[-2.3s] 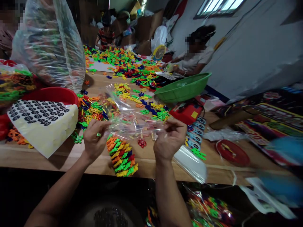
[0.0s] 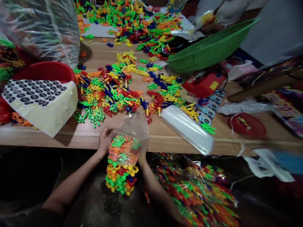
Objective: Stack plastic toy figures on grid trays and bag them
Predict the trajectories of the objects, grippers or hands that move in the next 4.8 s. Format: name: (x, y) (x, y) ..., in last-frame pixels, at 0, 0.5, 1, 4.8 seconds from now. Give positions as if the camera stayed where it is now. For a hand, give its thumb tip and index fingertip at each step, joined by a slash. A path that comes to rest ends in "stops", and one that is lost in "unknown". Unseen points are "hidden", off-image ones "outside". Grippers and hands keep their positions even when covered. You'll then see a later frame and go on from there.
clear plastic bag: (129, 137) (128, 141) (128, 141) (132, 116)
stack of colorful toy figures on a grid tray: (123, 164) (123, 166) (125, 160) (128, 117)
left hand: (117, 132)/(115, 132) (116, 157)/(118, 151) (108, 155)/(109, 149) (112, 94)/(113, 96)

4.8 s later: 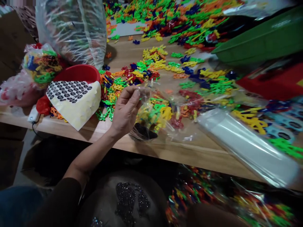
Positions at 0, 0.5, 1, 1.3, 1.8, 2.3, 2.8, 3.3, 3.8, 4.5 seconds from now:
sheet of round black stickers: (75, 101) (75, 101) (75, 101) (75, 101) (72, 102) (74, 104) (74, 104) (76, 107) (76, 99) (76, 99)
round black sticker: hidden hidden hidden hidden hidden hidden (82, 106) (86, 99) (82, 120) (126, 135)
left hand: (137, 91)/(138, 92) (128, 100)/(130, 102) (106, 109)/(108, 108) (62, 114)/(54, 117) (75, 112)/(74, 111) (73, 115)/(74, 111) (75, 116)/(76, 113) (68, 116)/(63, 119) (80, 122)/(85, 123) (124, 138)/(126, 138)

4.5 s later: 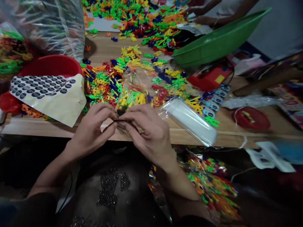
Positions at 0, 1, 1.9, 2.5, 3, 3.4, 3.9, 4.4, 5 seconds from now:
clear plastic bag: (134, 98) (133, 101) (131, 104) (132, 103) (133, 102) (134, 103) (135, 103) (136, 102) (138, 100)
round black sticker: (117, 119) (135, 103) (131, 105) (132, 106) (133, 103) (131, 103) (133, 104) stops
left hand: (115, 122)/(117, 122) (128, 112)/(129, 115) (125, 103)/(125, 105) (128, 102)/(127, 106) (131, 99)/(126, 107) (129, 99)/(124, 105) (131, 100)/(125, 105) (131, 100)/(127, 105) (128, 102)/(127, 107)
right hand: (122, 122)/(114, 120) (139, 102)/(140, 104) (134, 103)/(134, 101) (134, 103)/(132, 101) (137, 99)/(136, 96) (144, 103)/(138, 103) (143, 105)/(137, 104) (143, 105)/(138, 98) (138, 107)/(133, 105)

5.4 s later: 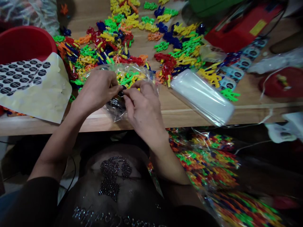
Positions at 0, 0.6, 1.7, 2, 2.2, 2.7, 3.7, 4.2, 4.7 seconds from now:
clear plastic bag: (125, 84) (123, 84) (124, 90) (126, 95) (126, 105) (137, 115) (131, 98) stops
stack of colorful toy figures on a grid tray: (125, 84) (123, 84) (124, 89) (123, 92) (124, 102) (135, 110) (130, 96) stops
round black sticker: (121, 91) (121, 95) (124, 92) (123, 99) (126, 111) hidden hidden hidden hidden
left hand: (119, 88)/(113, 90) (117, 89)/(115, 95) (117, 95)/(122, 85) (116, 110)/(114, 106) (124, 126)/(120, 126) (136, 139)/(137, 142) (130, 127)/(134, 128) (133, 132)/(134, 134) (148, 163)/(146, 162)
right hand: (125, 96)/(120, 95) (126, 98)/(122, 99) (131, 91)/(125, 85) (127, 106)/(125, 108) (131, 116)/(129, 118) (144, 132)/(142, 128) (136, 120)/(134, 117) (135, 118)/(132, 115) (133, 118)/(136, 113)

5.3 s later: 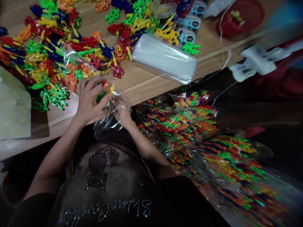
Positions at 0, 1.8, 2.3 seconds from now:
left hand: (112, 96)/(109, 93) (111, 97)/(111, 94) (99, 96)/(101, 82)

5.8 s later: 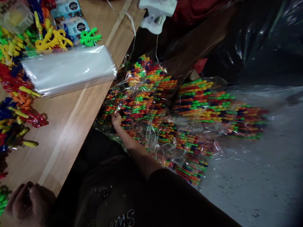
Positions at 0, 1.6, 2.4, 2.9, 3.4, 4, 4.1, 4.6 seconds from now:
green toy figure: hidden hidden outside (16, 212) (19, 221) outside outside outside
small yellow toy piece: hidden hidden hidden (50, 172) (34, 204) outside outside (27, 222)
right hand: (112, 114)/(112, 116) (104, 147)/(112, 147) (48, 167)/(48, 168) (49, 173)/(50, 172) (37, 206)/(31, 208) outside/(26, 226) outside/(29, 222) (23, 223)/(32, 210)

